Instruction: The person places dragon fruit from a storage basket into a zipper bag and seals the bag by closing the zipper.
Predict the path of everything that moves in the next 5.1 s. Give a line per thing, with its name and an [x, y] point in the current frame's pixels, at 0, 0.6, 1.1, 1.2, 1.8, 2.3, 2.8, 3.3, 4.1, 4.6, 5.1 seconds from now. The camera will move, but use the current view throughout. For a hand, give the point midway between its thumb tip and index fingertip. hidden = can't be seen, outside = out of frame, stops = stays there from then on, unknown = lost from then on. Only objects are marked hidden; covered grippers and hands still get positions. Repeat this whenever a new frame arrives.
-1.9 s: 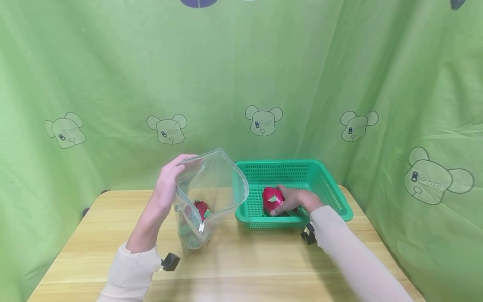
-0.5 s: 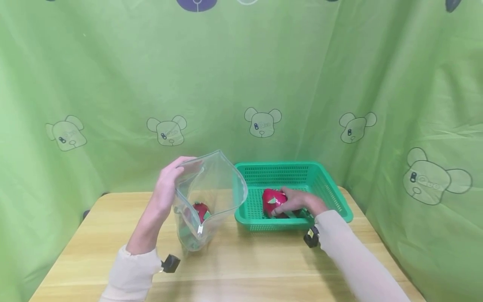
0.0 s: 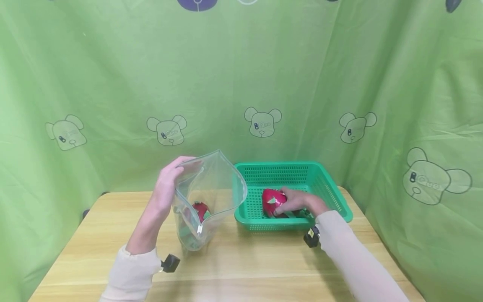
dragon fruit: [275, 202] [276, 202] [276, 201] [276, 201] [276, 199] [276, 196] [276, 192] [276, 190] [277, 185] [278, 181] [279, 178]
right hand: [287, 205] [288, 204] [288, 202] [288, 202] [288, 199] [288, 194] [288, 191] [288, 188] [290, 183] [291, 180] [292, 176]

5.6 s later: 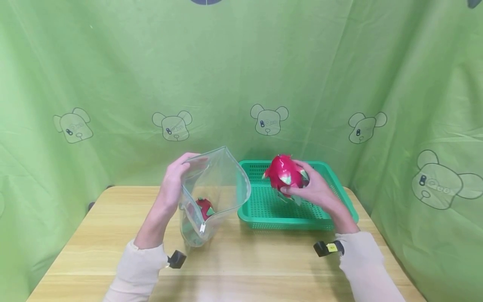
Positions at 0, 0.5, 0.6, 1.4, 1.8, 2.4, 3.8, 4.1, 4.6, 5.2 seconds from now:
dragon fruit: [285, 174] [286, 172] [286, 171] [287, 170] [289, 170] [291, 169] [302, 169] [306, 170] [308, 172] [304, 172]
right hand: [298, 174] [300, 172] [301, 171] [301, 170] [303, 170] [306, 172] [317, 173] [320, 170] [322, 167] [311, 177]

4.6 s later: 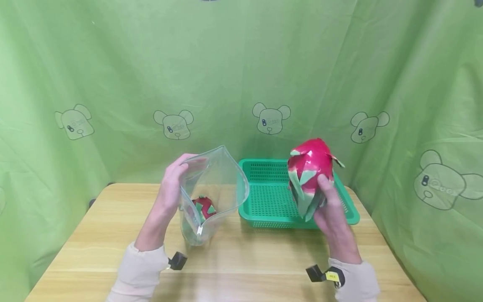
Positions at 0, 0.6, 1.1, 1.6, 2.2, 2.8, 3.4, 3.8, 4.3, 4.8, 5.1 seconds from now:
dragon fruit: [310, 171] [306, 171] [312, 168] [314, 165] [314, 161] [311, 159] [302, 157] [292, 159] [286, 160] [279, 162] [277, 162]
right hand: [325, 166] [314, 177] [319, 171] [327, 171] [331, 170] [327, 172] [326, 173] [321, 173] [317, 172] [313, 173] [309, 174]

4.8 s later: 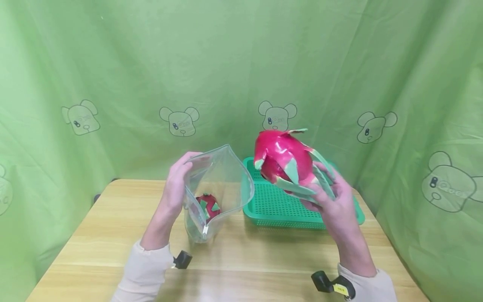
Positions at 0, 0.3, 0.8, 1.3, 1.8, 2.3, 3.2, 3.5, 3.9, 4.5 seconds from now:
dragon fruit: [286, 161] [284, 162] [278, 164] [274, 166] [270, 168] [267, 169] [262, 169] [259, 168] [255, 169] [247, 174]
right hand: [320, 173] [316, 174] [311, 176] [308, 177] [305, 178] [303, 179] [300, 178] [298, 177] [294, 177] [284, 179]

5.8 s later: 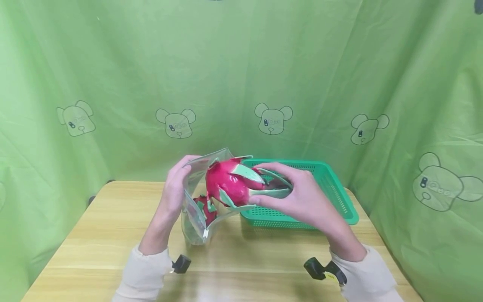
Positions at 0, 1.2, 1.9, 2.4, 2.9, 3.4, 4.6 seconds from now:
dragon fruit: [232, 183] [228, 185] [230, 204] [225, 201] [222, 201] [217, 201] [211, 203]
right hand: [264, 184] [260, 184] [255, 183] [248, 181] [242, 181] [236, 182] [224, 190]

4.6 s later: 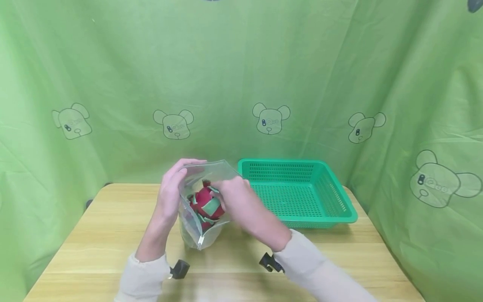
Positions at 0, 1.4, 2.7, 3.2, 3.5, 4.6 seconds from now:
clear zipper bag: [205, 205] [209, 207] [216, 212] [216, 215] [214, 215] [218, 214]
dragon fruit: [210, 204] [214, 208] [220, 220] [219, 224] [216, 224] [220, 216]
left hand: [206, 164] [211, 165] [217, 170] [219, 173] [219, 173] [222, 200]
right hand: [223, 191] [220, 219] [243, 180] [243, 181] [243, 177] [247, 162]

